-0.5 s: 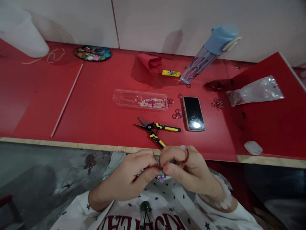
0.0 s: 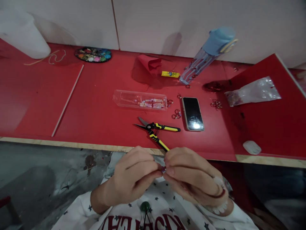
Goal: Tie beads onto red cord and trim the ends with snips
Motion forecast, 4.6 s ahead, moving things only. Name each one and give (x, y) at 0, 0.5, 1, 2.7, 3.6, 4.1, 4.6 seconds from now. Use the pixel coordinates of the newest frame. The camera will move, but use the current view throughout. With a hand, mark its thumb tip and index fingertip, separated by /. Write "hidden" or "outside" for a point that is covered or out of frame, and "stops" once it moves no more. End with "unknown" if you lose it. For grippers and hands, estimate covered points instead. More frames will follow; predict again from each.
red cord ring with purple bead: (163, 169) (157, 172) (158, 185) (161, 179) (167, 187) stops
left hand: (159, 170)/(160, 174) (155, 187)/(163, 164) (161, 181)/(155, 183) (156, 179)/(161, 178) (164, 187)/(152, 196) (166, 185)/(161, 198) (166, 186)/(161, 191)
right hand: (165, 173)/(163, 176) (170, 183)/(169, 191) (166, 179)/(165, 181) unknown

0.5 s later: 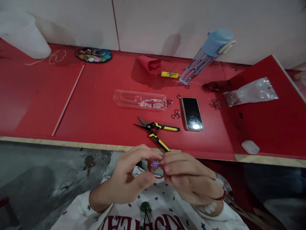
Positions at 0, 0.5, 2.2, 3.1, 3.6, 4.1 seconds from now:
red cord ring with purple bead: (157, 169) (158, 181) (161, 175) (167, 183) stops
left hand: (155, 183)/(163, 161) (161, 177)/(155, 180) (156, 176)/(161, 174) (164, 183)/(152, 193) (165, 182)/(161, 195) (166, 183)/(160, 188)
right hand: (170, 179)/(168, 186) (166, 176)/(164, 177) unknown

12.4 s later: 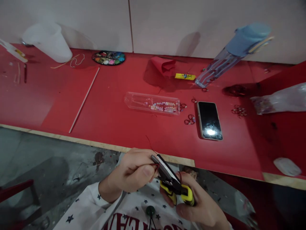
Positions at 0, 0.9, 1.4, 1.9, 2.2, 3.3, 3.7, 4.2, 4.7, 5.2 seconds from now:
red cord ring with purple bead: (156, 167) (158, 147) (162, 138) (164, 124) (163, 121) (163, 148) (166, 169) (167, 183) (167, 173) (164, 167)
black and yellow snips: (173, 181) (170, 165) (171, 158) (176, 140) (179, 142) (175, 170) (176, 178) (179, 182) stops
left hand: (152, 168)/(145, 181) (158, 142)/(149, 166) (163, 134)/(154, 152) (164, 119)/(157, 134) (162, 118)/(161, 132) (161, 151)/(164, 152) (163, 171)/(164, 173) (168, 188)/(166, 189) (159, 172)/(163, 182) (144, 166)/(156, 176)
right hand: (180, 213)/(167, 190) (170, 179)/(161, 159) (168, 173)/(163, 161) (170, 155)/(168, 152) (173, 153)/(172, 149) (171, 183)/(165, 164) (170, 192)/(163, 174) (171, 197)/(166, 178) (175, 198)/(166, 180) (175, 197)/(169, 176)

